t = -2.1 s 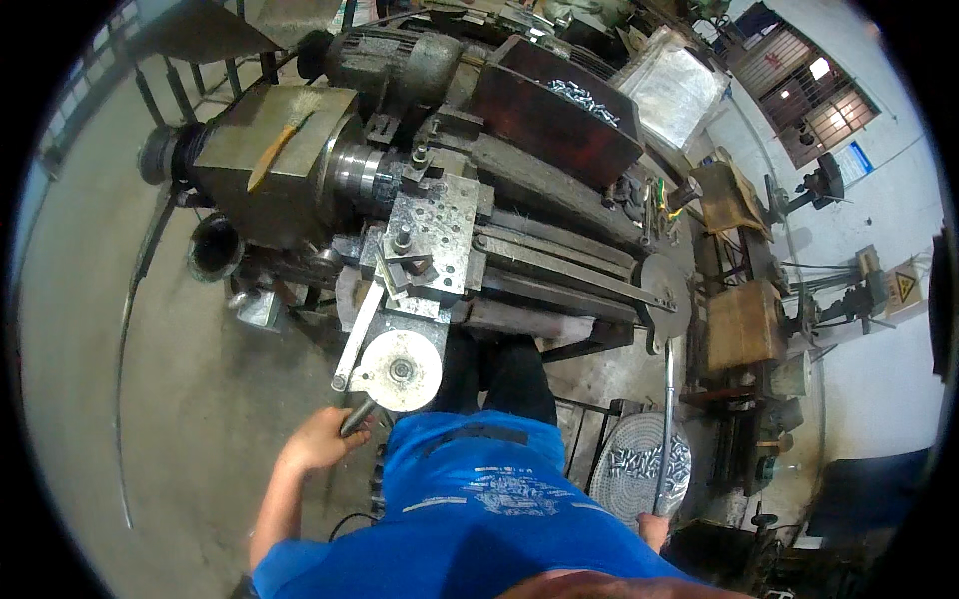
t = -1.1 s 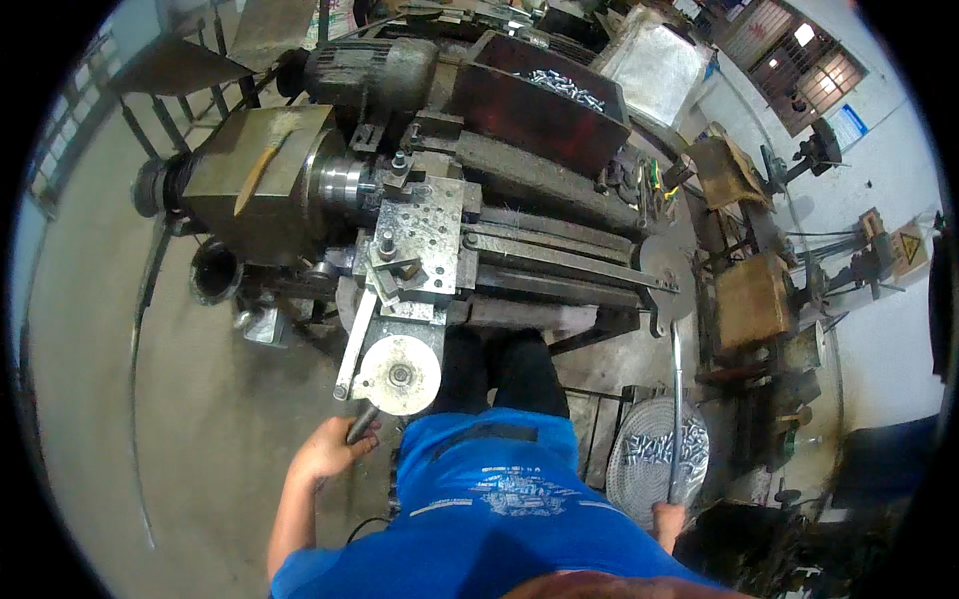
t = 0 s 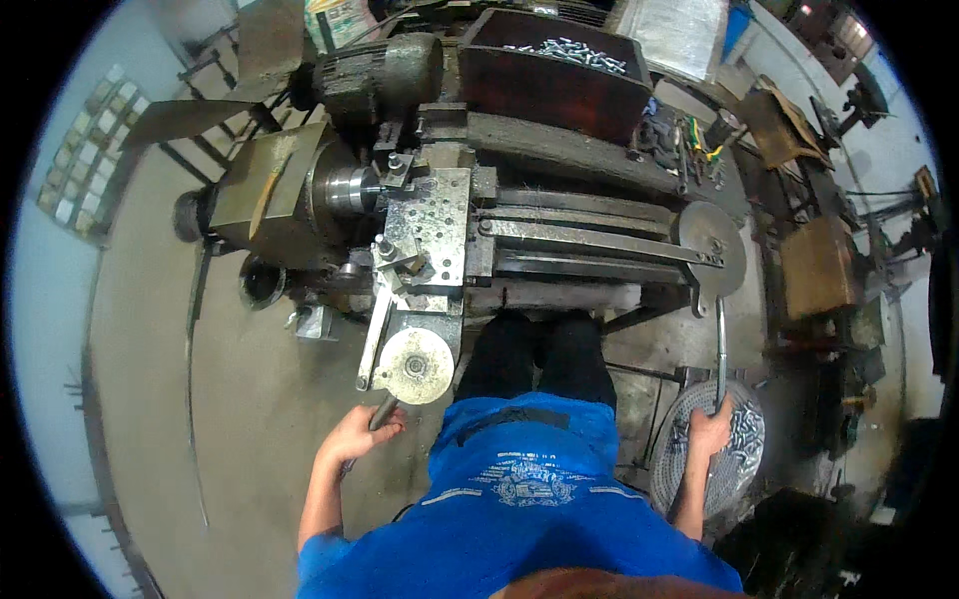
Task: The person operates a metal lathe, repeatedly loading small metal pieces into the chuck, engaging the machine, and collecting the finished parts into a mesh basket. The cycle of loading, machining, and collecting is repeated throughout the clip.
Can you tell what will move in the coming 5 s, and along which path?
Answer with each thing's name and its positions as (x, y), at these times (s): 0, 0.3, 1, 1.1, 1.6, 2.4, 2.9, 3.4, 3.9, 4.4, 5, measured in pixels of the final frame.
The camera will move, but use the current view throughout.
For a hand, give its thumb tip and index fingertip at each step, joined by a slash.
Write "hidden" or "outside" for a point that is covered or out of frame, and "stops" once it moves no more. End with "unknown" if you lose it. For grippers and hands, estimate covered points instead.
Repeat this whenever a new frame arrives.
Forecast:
steel cross-slide lever with pale disc: (378, 416) (369, 425) (355, 452) stops
steel carriage lever with dark disc: (721, 374) (757, 353) (785, 303) stops
long steel collet lever: (190, 359) (190, 359) (190, 359) (190, 359) (190, 359) (192, 365) (210, 359) (207, 369) (195, 390) stops
wooden-handled brush: (268, 192) (268, 192) (268, 192) (268, 192) (268, 192) (268, 192) (268, 192) (268, 192) (268, 192) (268, 192) (361, 207)
small shiny metal piece: hidden hidden (355, 196) (355, 196) (355, 196) (359, 190) (356, 194) (343, 181) (411, 251) hidden hidden
left hand: (395, 432)/(399, 419) (388, 434)/(387, 423) (297, 347)/(290, 341) (292, 331)/(283, 325) (311, 317)/(306, 321) (182, 387)/(197, 405) (214, 387)/(224, 410) (233, 391)/(222, 397) (390, 230)/(378, 193) (250, 228)/(223, 207) (342, 224)/(343, 223)
right hand: (703, 413)/(732, 398) (754, 362)/(764, 359) (729, 347)/(747, 327) (707, 364)/(719, 347) (688, 328)/(688, 310) (370, 197)/(371, 191) (372, 198)/(364, 199) (397, 190)/(359, 189) (478, 291)/(442, 259) (528, 164)/(504, 115) (583, 323)/(569, 289)

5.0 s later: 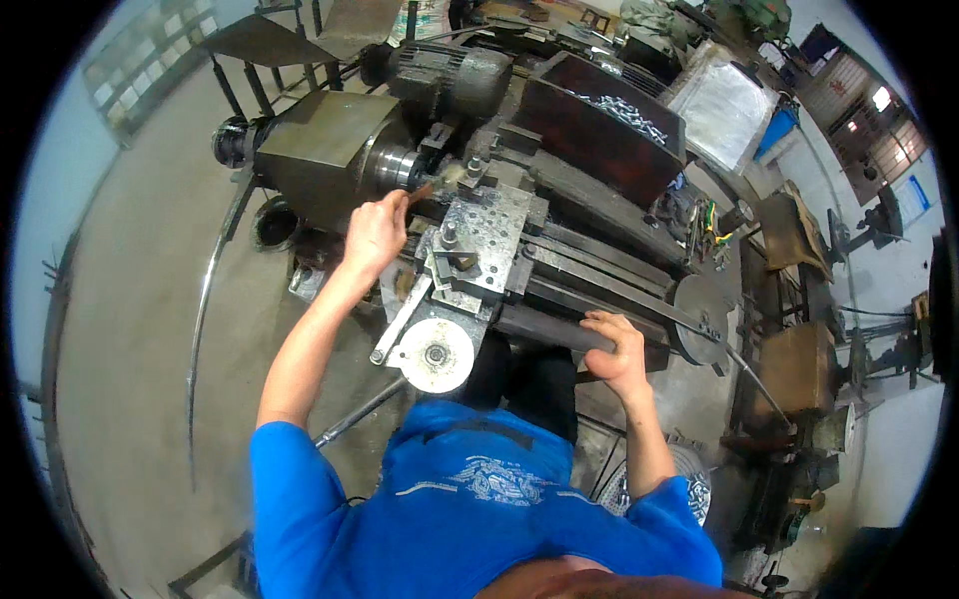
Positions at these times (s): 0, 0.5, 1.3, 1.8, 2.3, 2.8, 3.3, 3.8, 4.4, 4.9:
long steel collet lever: (201, 311) (201, 311) (201, 311) (201, 311) (201, 311) (201, 311) (201, 311) (201, 311) (202, 322) (178, 315)
wooden-handled brush: (427, 189) (421, 191) (323, 139) (327, 140) (331, 141) stops
small shiny metal piece: hidden hidden hidden hidden hidden (634, 390) (536, 334) (386, 255) (422, 180) (423, 186)
left hand: (403, 198)/(402, 197) (397, 212)/(392, 214) (308, 151)/(303, 138) (272, 139)/(266, 122) (290, 161)/(285, 141) (494, 306)/(492, 288) (531, 337)/(512, 339) (371, 275)/(373, 265) (196, 359)/(188, 339) (161, 350)/(160, 346)
right hand: (592, 355)/(588, 322) (596, 360)/(593, 328) (699, 426)/(705, 406) (634, 494)/(637, 485) (617, 483)/(625, 477) (615, 434)/(619, 400) (549, 385)/(536, 347) (436, 276)/(409, 253) (435, 198)/(430, 185) (436, 196)/(435, 186)

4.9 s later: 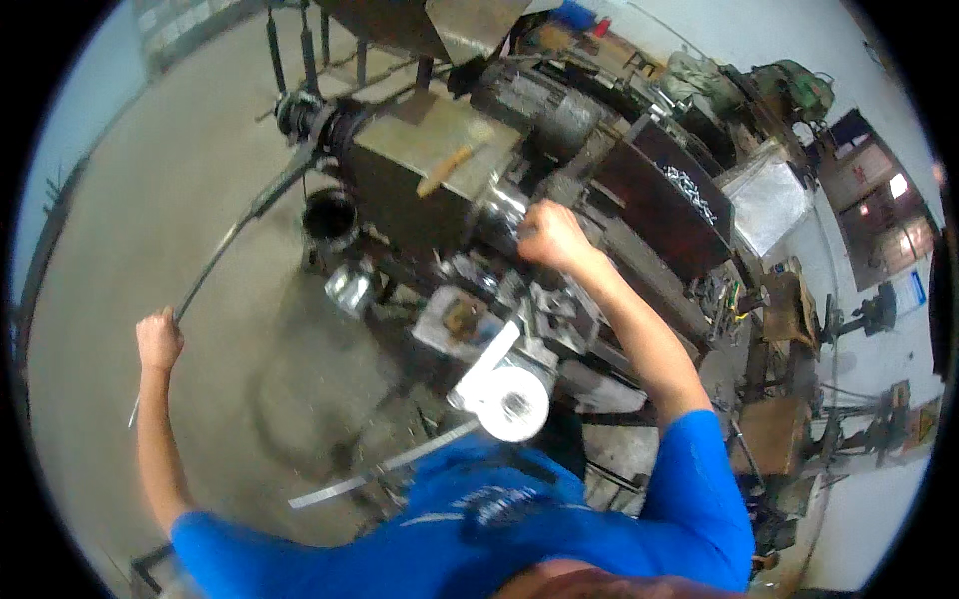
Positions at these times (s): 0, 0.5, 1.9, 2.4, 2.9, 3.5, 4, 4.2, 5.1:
steel cross-slide lever with pale disc: (384, 467) (384, 467) (384, 467) (384, 467) (384, 467) (377, 440) (395, 439) (395, 439) (409, 434)
steel carriage lever with dark disc: (746, 452) (746, 452) (741, 456) (714, 497) (701, 497) (681, 504) (672, 510) stops
long steel collet lever: (198, 285) (195, 232) (241, 248) stops
left hand: (172, 321)/(172, 315) (163, 271)/(163, 255) unknown
right hand: (530, 239)/(527, 227) (573, 264)/(565, 233) (726, 453)/(734, 445) (704, 480)/(713, 476) (690, 548)/(694, 551) (659, 566)/(664, 570) (643, 584)/(645, 589) stops

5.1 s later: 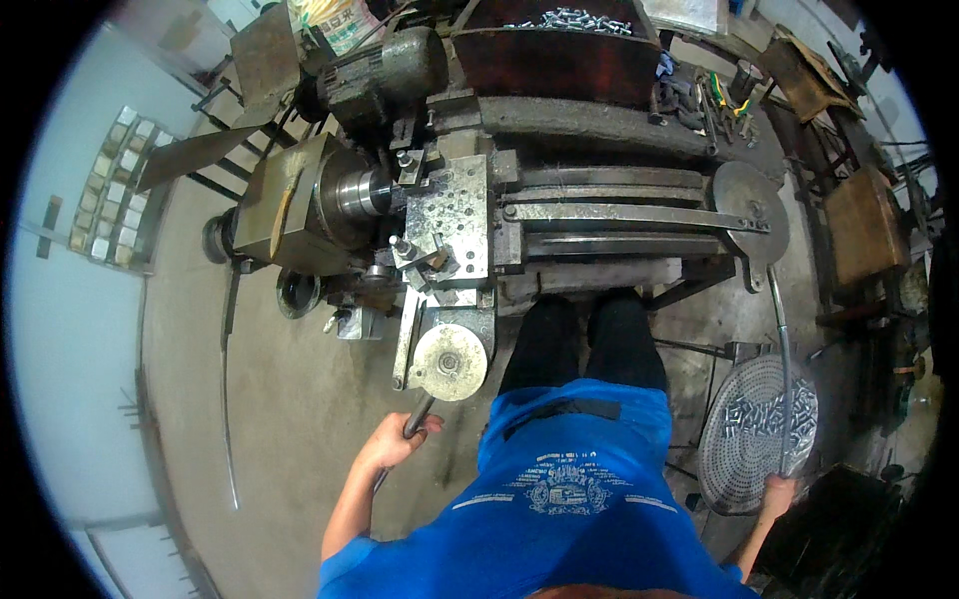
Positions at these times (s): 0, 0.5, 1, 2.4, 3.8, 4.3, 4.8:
steel cross-slide lever with pale disc: (408, 430) (409, 428) (411, 429) (414, 429) (413, 429) (392, 457) (404, 449)
steel carriage lever with dark disc: (787, 371) (783, 370) (782, 372) (773, 379) (762, 368) (829, 285) (833, 286)
left hand: (421, 436)/(436, 426) (423, 438)/(439, 427) (424, 438)/(442, 428) (423, 441)/(442, 429) (420, 441)/(439, 429) (411, 440)/(409, 427) (337, 339)/(326, 334)
right hand: (774, 478)/(781, 483) (770, 480)/(777, 487) (766, 483)/(773, 491) (751, 496)/(761, 501) (745, 402)/(774, 382) (820, 286)/(828, 282) (770, 330)/(788, 308)

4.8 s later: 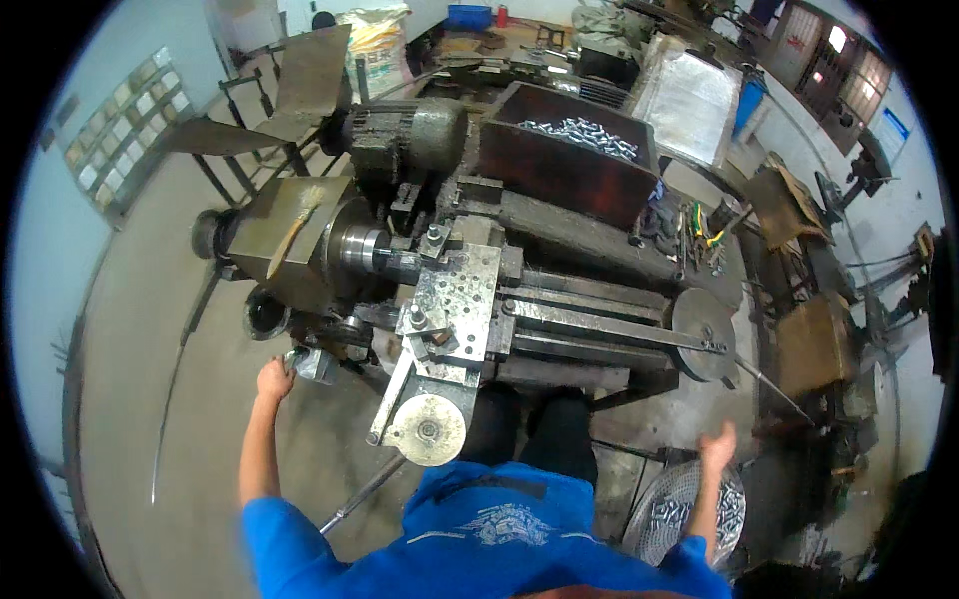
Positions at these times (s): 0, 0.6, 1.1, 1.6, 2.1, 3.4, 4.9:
long steel collet lever: (174, 371) (174, 371) (176, 358) (212, 389) (198, 405) stops
wooden-handled brush: (292, 232) (292, 232) (292, 232) (292, 232) (292, 232) (313, 228) (261, 223)
small switch handle: (288, 361) (308, 350) (297, 362) stops
small shiny metal piece: (385, 253) (385, 253) (400, 243) (385, 248) (405, 280) hidden hidden
left hand: (295, 372)/(284, 364) (312, 354)/(305, 353) (182, 355)/(176, 349) (212, 434)/(211, 452) (247, 384)/(232, 363) (303, 258)/(297, 243) (246, 241)/(241, 221)
right hand: (708, 437)/(727, 419) (680, 405)/(682, 387) (421, 260)/(410, 247) (394, 258)/(397, 246) (452, 314)/(412, 293) (561, 331)/(550, 298) (692, 485)/(699, 471)

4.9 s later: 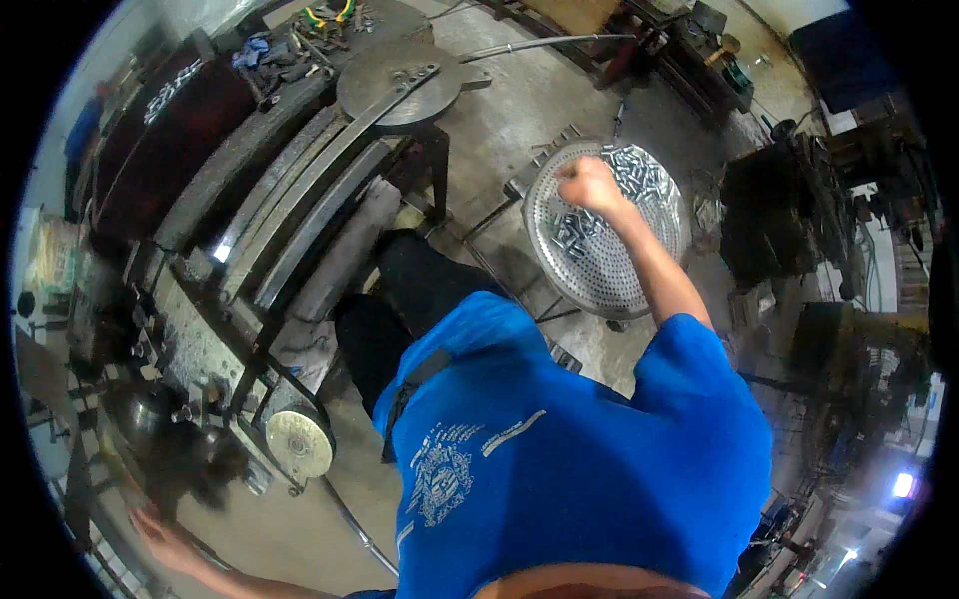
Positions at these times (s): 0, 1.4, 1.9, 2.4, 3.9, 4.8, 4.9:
steel cross-slide lever with pale disc: (357, 527) (357, 527) (357, 527) (357, 527) (357, 527) (348, 507) (351, 509)
steel carriage lever with dark disc: (542, 42) (542, 42) (542, 42) (542, 42) (547, 44) (577, 113) (569, 120)
wooden-handled brush: (132, 491) (136, 466) stops
small shiny metal piece: hidden (236, 387) (158, 358) (165, 365) stops
left hand: (142, 513)/(130, 508) (233, 426)/(245, 427) (246, 587)/(234, 582) (322, 594)/(320, 598) (265, 486)/(259, 489) (362, 502)/(364, 492) (368, 496)/(369, 494)
right hand: (564, 191)/(557, 173) (275, 421)/(241, 422) (167, 370)/(161, 365) (173, 381)/(166, 374) (458, 110)/(440, 95) (566, 120)/(571, 111) (563, 134)/(569, 123)

